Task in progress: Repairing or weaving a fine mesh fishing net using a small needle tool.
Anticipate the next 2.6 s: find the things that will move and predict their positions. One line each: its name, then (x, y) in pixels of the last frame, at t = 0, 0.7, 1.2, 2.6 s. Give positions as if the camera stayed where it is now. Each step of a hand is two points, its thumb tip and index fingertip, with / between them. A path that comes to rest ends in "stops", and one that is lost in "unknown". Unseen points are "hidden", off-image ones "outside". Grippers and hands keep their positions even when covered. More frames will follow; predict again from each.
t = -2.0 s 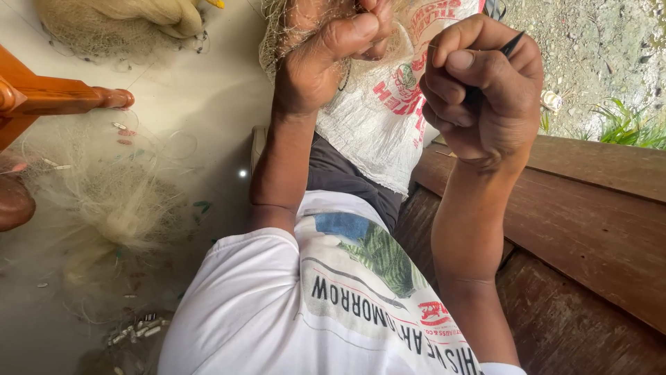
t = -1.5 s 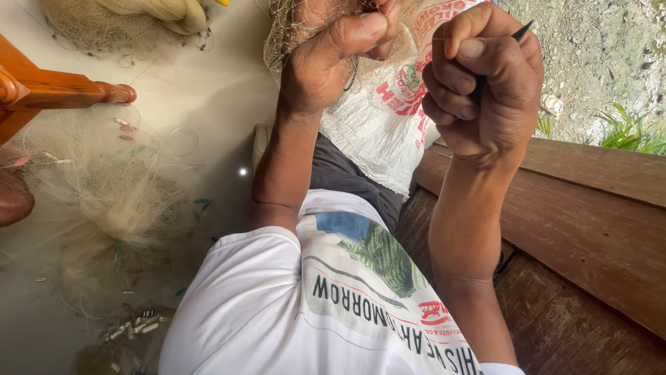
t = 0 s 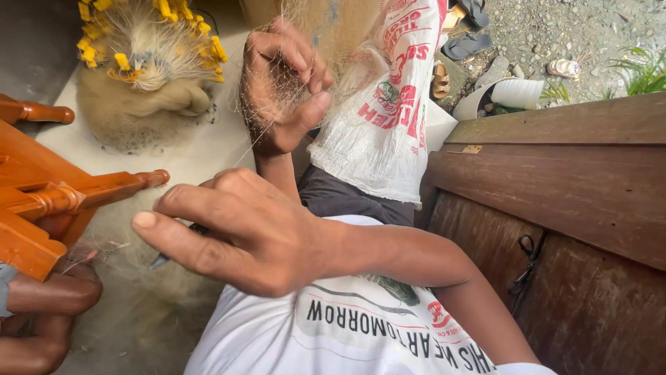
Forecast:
fine mesh fishing net: (286, 75) (249, 78) (241, 81) (248, 79)
black netting needle: (175, 248) (341, 64) (324, 66) (356, 95)
left hand: (325, 93)/(296, 61) (289, 79)/(276, 64) (292, 79)/(276, 65) (292, 72)/(277, 48)
right hand: (173, 239)/(145, 222) (342, 70)/(329, 44) (328, 68)/(311, 53) (370, 110)/(372, 95)

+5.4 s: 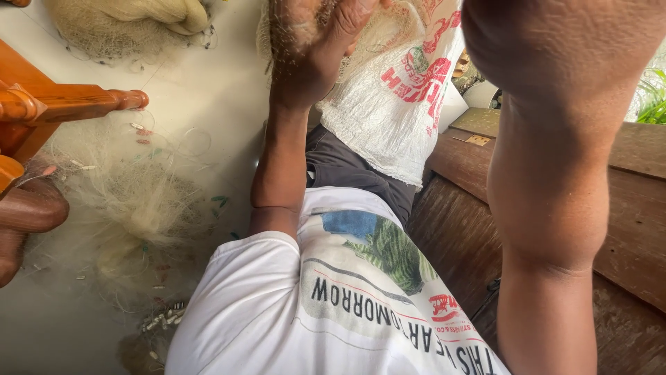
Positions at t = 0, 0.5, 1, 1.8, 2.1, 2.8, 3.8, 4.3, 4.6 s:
fine mesh fishing net: (312, 19) (332, 21) (337, 17) (300, 12) (303, 11) (283, 15) (332, 32) (345, 31) (343, 31)
left hand: outside (397, 22)/(393, 11) (396, 27)/(392, 8) (356, 16)/outside (358, 8)/(391, 3) outside/(364, 13) (391, 29)/(401, 17) (392, 36)/(392, 33) (387, 40)/(387, 41)

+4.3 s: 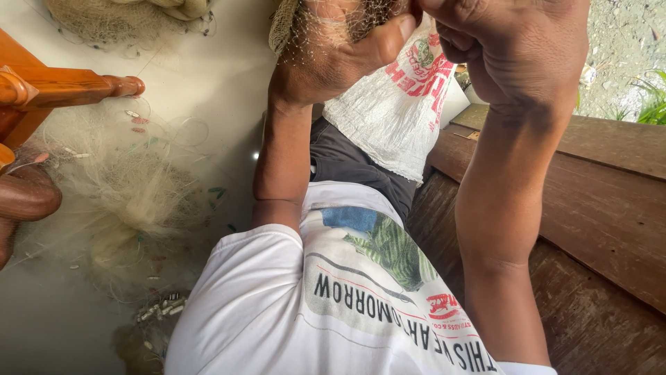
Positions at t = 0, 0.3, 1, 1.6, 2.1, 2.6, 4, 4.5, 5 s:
fine mesh fishing net: (359, 17) (357, 16) (350, 19) (353, 19) (355, 18) (347, 18) (373, 22) outside outside
black netting needle: hidden hidden hidden hidden hidden (489, 19) (545, 33) (551, 26) (525, 38)
left hand: (409, 23)/(410, 20) (403, 27)/(404, 28) (403, 26)/(409, 21) (401, 23)/(392, 20) (401, 20)/(401, 13) (399, 14)/(393, 23) (404, 35)/(408, 37) outside (376, 8)/(339, 3)
right hand: outside outside outside/(460, 2) (446, 3)/(468, 7) unknown

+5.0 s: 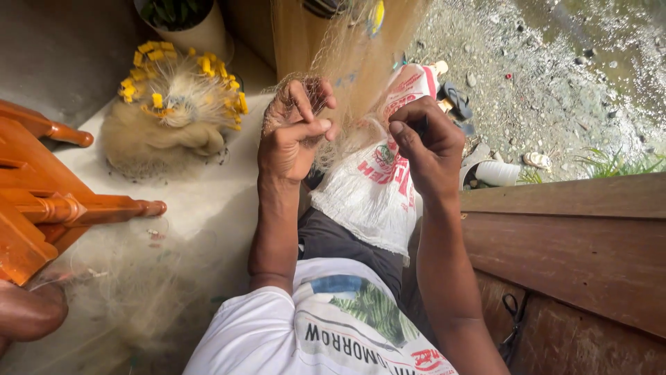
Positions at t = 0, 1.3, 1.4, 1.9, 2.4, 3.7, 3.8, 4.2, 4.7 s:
fine mesh fishing net: (341, 78) (319, 63) (323, 68) (329, 70) (333, 69) (365, 69) (356, 71) (353, 73) (351, 78)
black netting needle: (418, 127) (384, 80) (390, 85) (425, 86) hidden (500, 136) (506, 145) (489, 152) (475, 151)
left hand: (328, 122)/(306, 123) (287, 102)/(258, 124) (285, 100)/(257, 118) (304, 106)/(274, 123) (315, 99)/(276, 124) (338, 113)/(298, 110) (337, 113)/(298, 110) (338, 116)/(299, 106) (322, 130)/(291, 115)
right hand: (390, 121)/(392, 125) (348, 74)/(349, 68) (359, 76)/(359, 73) (401, 71)/(404, 63) (339, 82)/(355, 73) (525, 137)/(550, 94) (536, 154)/(553, 106) (506, 165)/(503, 126) (492, 160)/(486, 144)

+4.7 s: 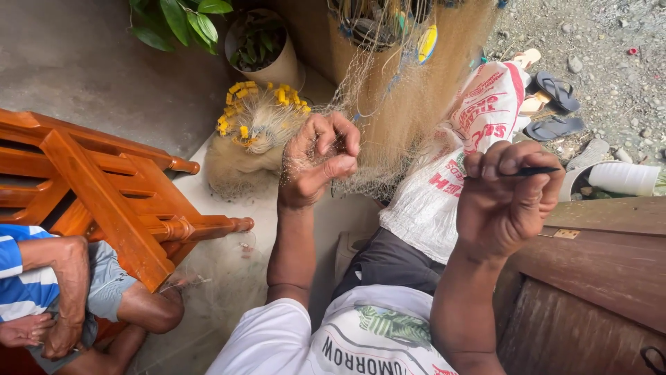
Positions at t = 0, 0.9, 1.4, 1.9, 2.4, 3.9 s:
fine mesh fishing net: (373, 112) (414, 113) (395, 114) (405, 111) (390, 113) (383, 117)
black netting needle: (520, 172) hidden hidden (419, 158) (416, 167) hidden
left hand: (349, 162)/(320, 151) (366, 140)/(361, 147) (363, 141)/(342, 147) (377, 157)/(361, 157) (350, 144)/(323, 146) (368, 159)/(352, 160)
right hand: (544, 181)/(534, 163) (355, 304)/(332, 286) (406, 256)/(398, 226) (387, 152)/(384, 154) (394, 149)/(388, 157) (393, 253)/(397, 221)

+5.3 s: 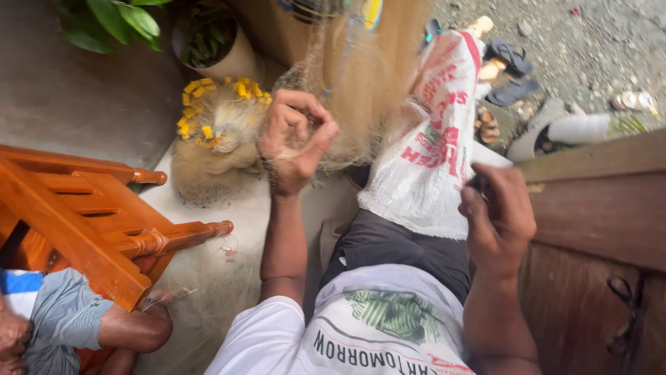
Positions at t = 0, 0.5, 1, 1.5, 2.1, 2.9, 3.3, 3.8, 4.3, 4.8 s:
fine mesh fishing net: (333, 89) (360, 104) (352, 103) (348, 100) (347, 96) (358, 99) (342, 93) (327, 90) (333, 96) (335, 96)
black netting needle: (477, 184) (465, 188) (481, 182) (501, 174) (499, 189) hidden hidden (377, 120) stops
left hand: (333, 120)/(308, 142) (328, 126)/(306, 136) (338, 140)/(316, 144) (333, 137)/(311, 140) (343, 126)/(324, 129) (362, 143)/(336, 139) (306, 115)/(335, 132) (310, 120)/(323, 137) (294, 128)/(296, 130) (314, 124)/(292, 140)
right hand: (466, 189)/(474, 165) (462, 188)/(450, 184) (514, 165)/(497, 170) (479, 181)/(476, 179) (464, 204)/(454, 193) (324, 207)/(312, 202) (377, 193)/(349, 156) (345, 126)/(346, 120) (355, 125)/(359, 129) (357, 129)/(359, 130)

